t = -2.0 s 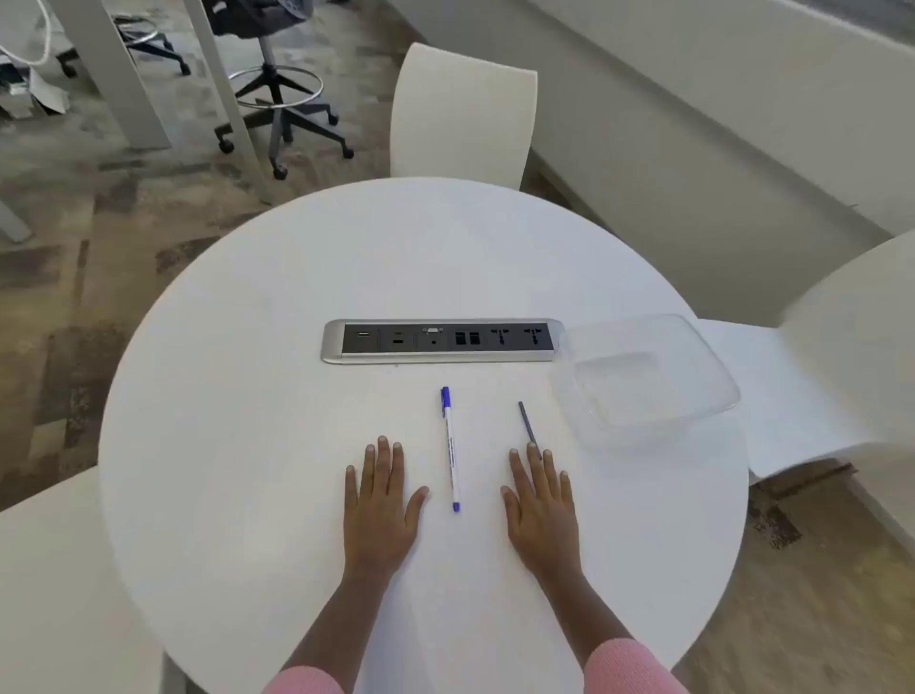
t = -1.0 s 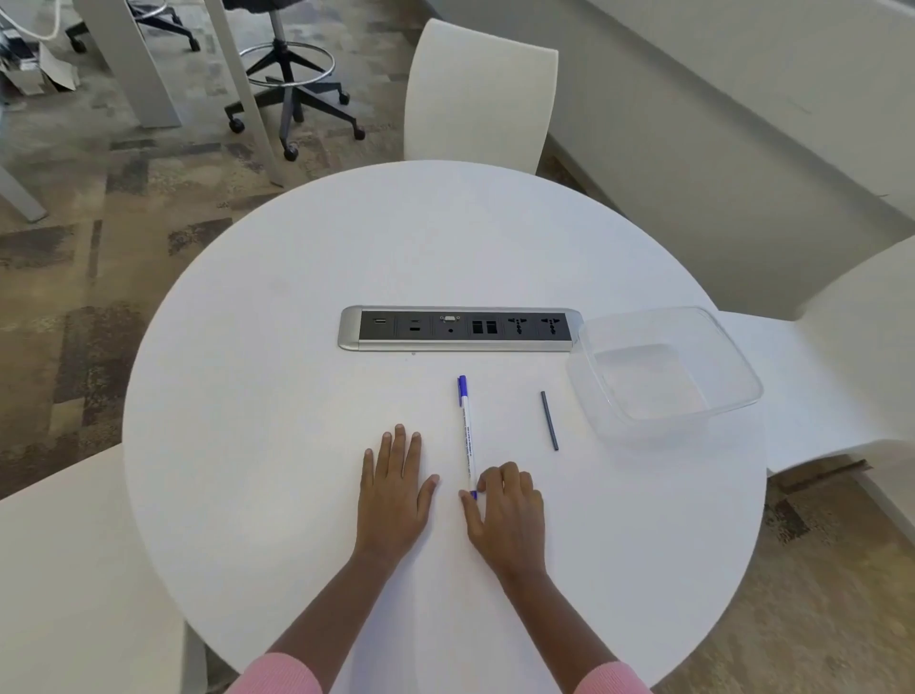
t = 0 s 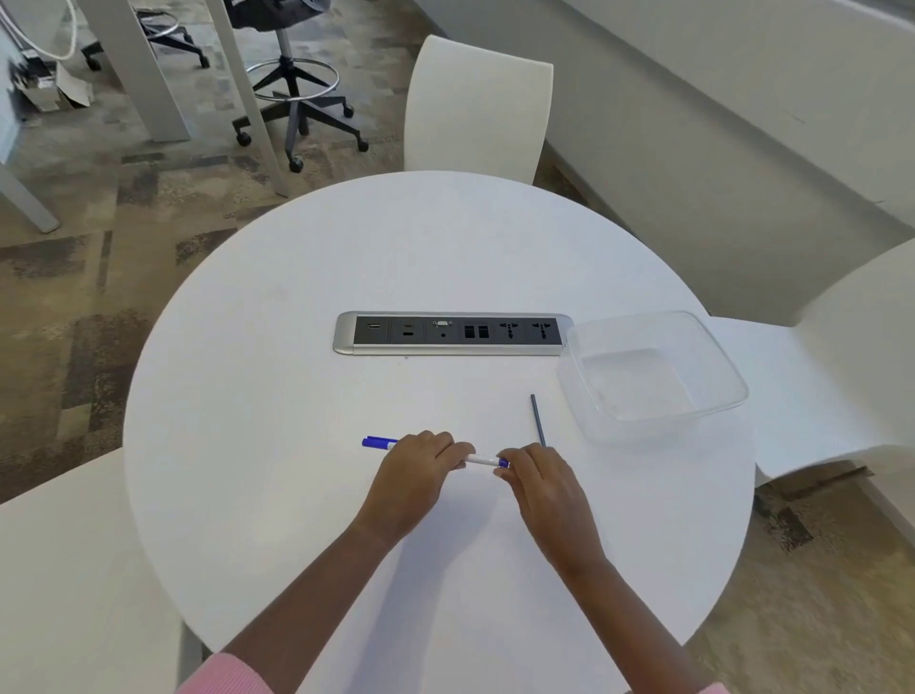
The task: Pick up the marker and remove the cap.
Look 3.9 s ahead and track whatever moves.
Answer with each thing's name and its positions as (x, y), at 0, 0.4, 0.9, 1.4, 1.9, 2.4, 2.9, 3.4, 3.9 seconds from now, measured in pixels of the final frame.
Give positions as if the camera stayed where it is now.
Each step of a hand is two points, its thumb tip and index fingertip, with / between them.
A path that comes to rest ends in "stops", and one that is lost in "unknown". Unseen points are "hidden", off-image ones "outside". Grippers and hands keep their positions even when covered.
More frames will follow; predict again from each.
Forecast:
left hand: (457, 454)/(465, 456) (451, 445)/(460, 453) (438, 440)/(451, 450) (442, 442)/(452, 448) (438, 441)/(452, 446) (434, 449)/(452, 455) (439, 444)/(453, 446) stops
right hand: (500, 461)/(505, 462) (507, 455)/(511, 467) (496, 458)/(496, 484) (503, 460)/(507, 473) (494, 459)/(493, 470) (498, 471)/(496, 495) (500, 463)/(505, 475) (492, 464)/(495, 491) (497, 463)/(505, 475)

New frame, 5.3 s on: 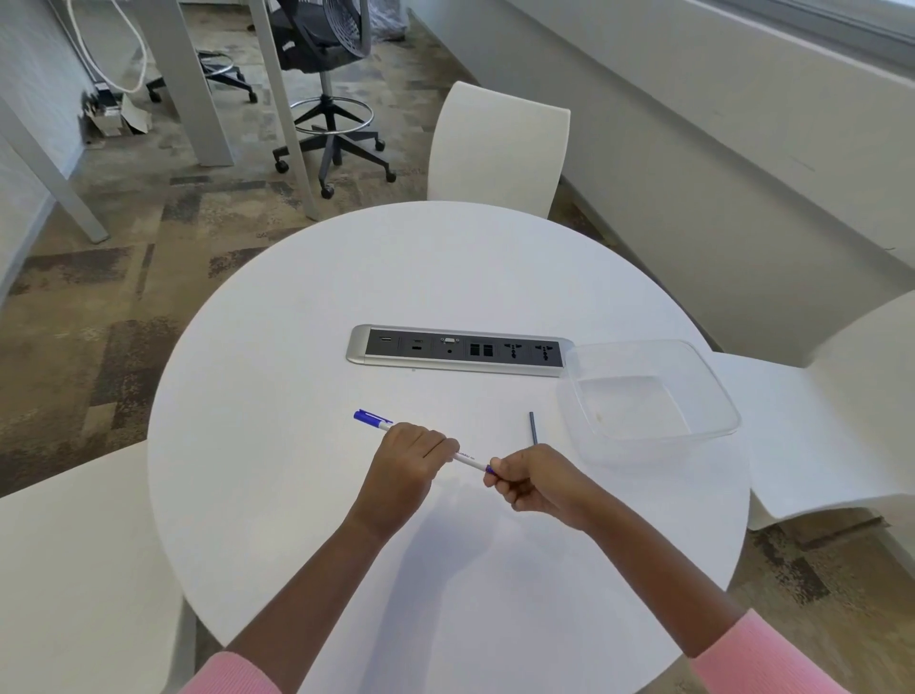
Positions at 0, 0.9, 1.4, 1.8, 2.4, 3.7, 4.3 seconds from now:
left hand: (439, 441)/(451, 446) (444, 449)/(452, 435) (391, 432)/(410, 421) (406, 428)/(409, 424) (400, 424)/(407, 426) (399, 417)/(406, 421) (399, 417)/(407, 422)
right hand: (489, 464)/(484, 484) (482, 458)/(484, 488) (475, 473)/(474, 500) (487, 461)/(484, 461) (482, 465)/(485, 491) (478, 469)/(482, 474) (483, 456)/(479, 490)

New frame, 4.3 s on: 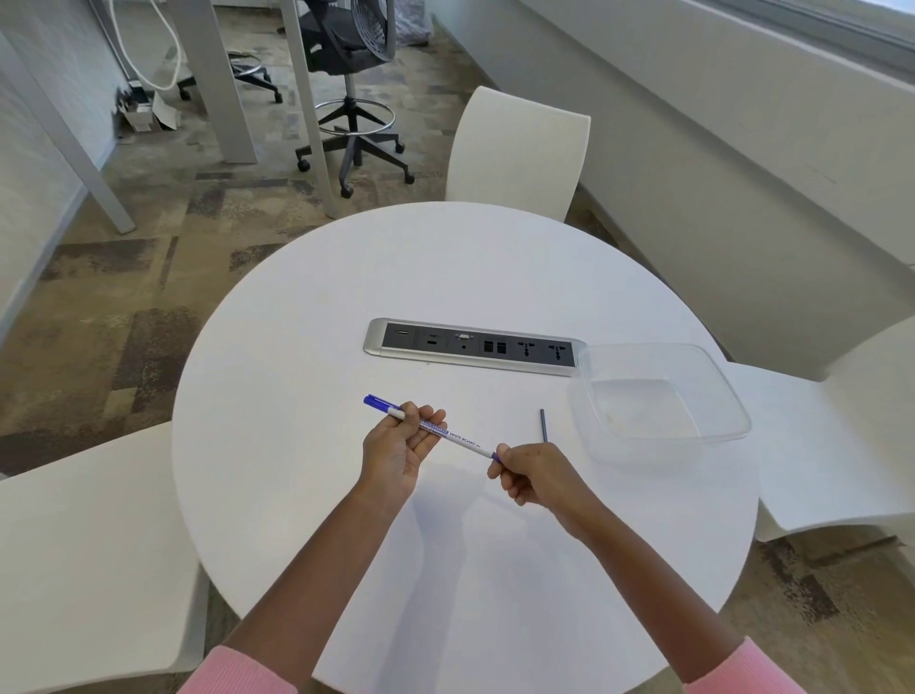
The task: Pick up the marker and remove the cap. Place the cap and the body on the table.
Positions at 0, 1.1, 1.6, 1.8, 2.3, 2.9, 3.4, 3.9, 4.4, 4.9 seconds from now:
white marker with blue tip cover: (432, 428) (430, 431) (424, 431) (424, 434) (419, 431) (406, 429) (408, 430) (419, 438) (442, 452) (489, 430)
small blue end cap: (496, 458) (494, 463) (489, 460) (487, 462) (489, 462) (510, 454) (530, 461) (516, 454) (513, 458) (509, 461)
left hand: (415, 404)/(423, 409) (414, 407)/(422, 412) (410, 407)/(417, 413) (408, 409)/(415, 413) (406, 410)/(413, 412) (392, 409)/(398, 412) (395, 414)/(401, 416) (409, 422)/(416, 422) (438, 429)/(443, 437) (423, 424)/(426, 427)
right hand: (495, 445)/(491, 477) (494, 445)/(485, 481) (496, 457)/(493, 472) (489, 457)/(486, 473) (499, 457)/(488, 488) (526, 454)/(511, 478) (542, 475)/(537, 473) (513, 460)/(506, 466) (458, 457)/(451, 473) (469, 453)/(466, 450)

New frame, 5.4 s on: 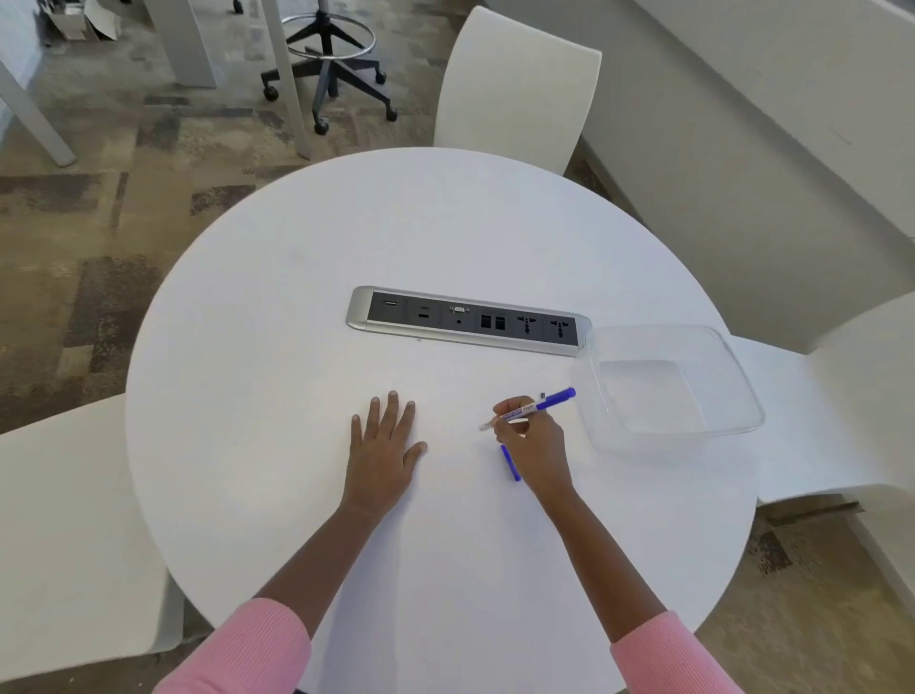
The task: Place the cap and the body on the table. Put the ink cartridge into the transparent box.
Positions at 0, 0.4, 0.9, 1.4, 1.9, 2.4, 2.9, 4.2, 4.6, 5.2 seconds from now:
white marker with blue tip cover: (525, 411) (486, 415) (480, 416) (486, 419) (492, 415) (515, 367) (486, 440) (458, 440) stops
black ink cartridge: hidden hidden hidden hidden (464, 436) (447, 397) (447, 397) (484, 375) (491, 372) (644, 357)
left hand: (418, 430)/(401, 430) (411, 431)/(401, 419) stops
right hand: (500, 416)/(495, 412) (486, 411)/(477, 414) (479, 404)/(481, 403) (484, 408)/(487, 405) (496, 402)/(495, 398) (526, 347)/(526, 342) (484, 403)/(492, 405) (498, 380)/(502, 369) (507, 381)/(502, 374) (657, 364)/(650, 360)

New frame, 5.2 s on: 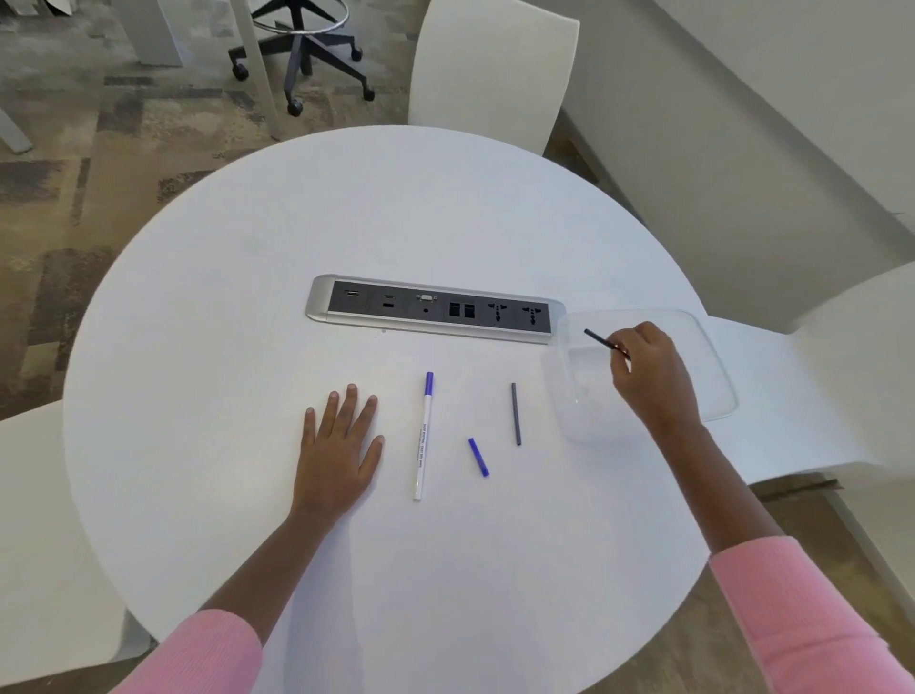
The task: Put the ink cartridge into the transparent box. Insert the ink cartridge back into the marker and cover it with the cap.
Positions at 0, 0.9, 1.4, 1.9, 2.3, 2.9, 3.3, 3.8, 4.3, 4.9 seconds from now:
white marker with blue tip cover: (423, 436) (423, 436) (423, 436) (424, 435) (423, 432) (378, 427) (373, 435) (378, 429) (387, 423) (389, 418)
black ink cartridge: (610, 345) (606, 393) stops
dark blue ink cartridge: (516, 414) (516, 414) (516, 414) (516, 414) (516, 414) (516, 414) (513, 414) (491, 398) (480, 378) (465, 375)
left hand: (376, 427)/(365, 407) (371, 438)/(363, 409) (368, 441)/(363, 413) (362, 435)/(362, 421) (369, 440)/(371, 424) (388, 422)/(394, 425) (380, 424)/(386, 431) (384, 416)/(393, 432) (394, 412)/(405, 423) (399, 406)/(410, 416)
right hand: (627, 351)/(619, 347) (627, 365)/(614, 369) (520, 377)/(507, 373) (419, 444)/(430, 430) (423, 441)/(424, 430) (464, 421)/(456, 424) (524, 438)/(523, 438) (490, 419)/(480, 415) (458, 392)/(450, 382) (445, 390)/(434, 382)

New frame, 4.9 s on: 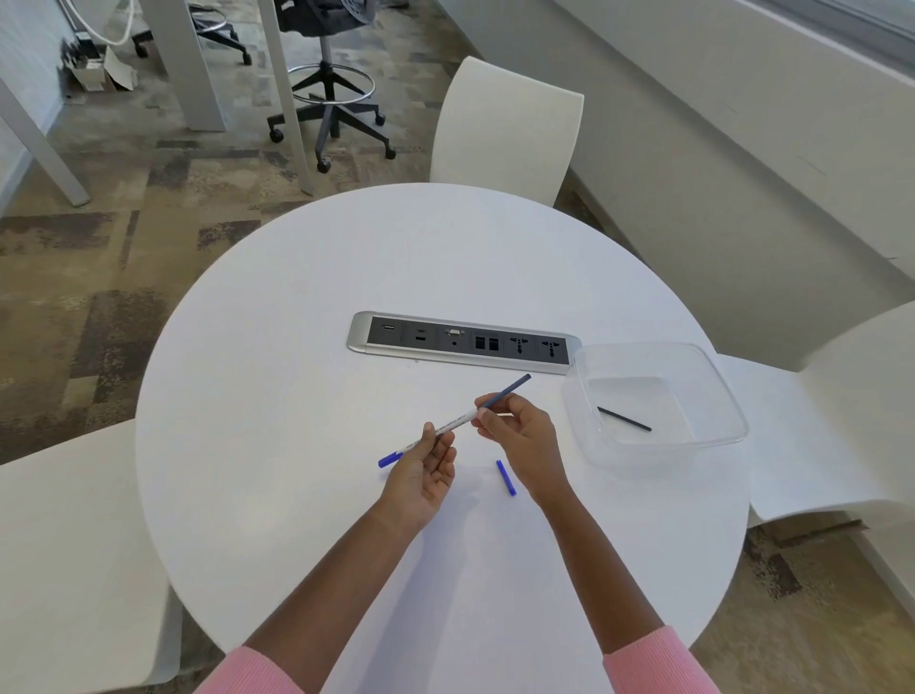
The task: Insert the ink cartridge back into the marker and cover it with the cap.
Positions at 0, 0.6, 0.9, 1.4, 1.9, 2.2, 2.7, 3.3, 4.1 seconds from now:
white marker with blue tip cover: (427, 438) (429, 436) (417, 446) (415, 450) (416, 453) (417, 453) (418, 447) (425, 444) (426, 444)
small blue end cap: (506, 478) (506, 478) (506, 478) (502, 470) (489, 437) (490, 440) (496, 444) stops
left hand: (438, 426)/(449, 434) (435, 423)/(447, 431) (427, 432)/(436, 441) (424, 438)/(435, 446) (426, 441)/(435, 450) (428, 442)/(438, 450) (429, 435)/(438, 445) (434, 433)/(444, 444) (436, 435)/(445, 445)
right hand: (482, 410)/(473, 402) (509, 420)/(486, 401) (512, 473)/(515, 467) (516, 485)/(512, 483) (506, 448)/(501, 442) (509, 449)/(502, 442) (520, 446)/(507, 442) (512, 449)/(503, 440) (513, 445)/(504, 448)

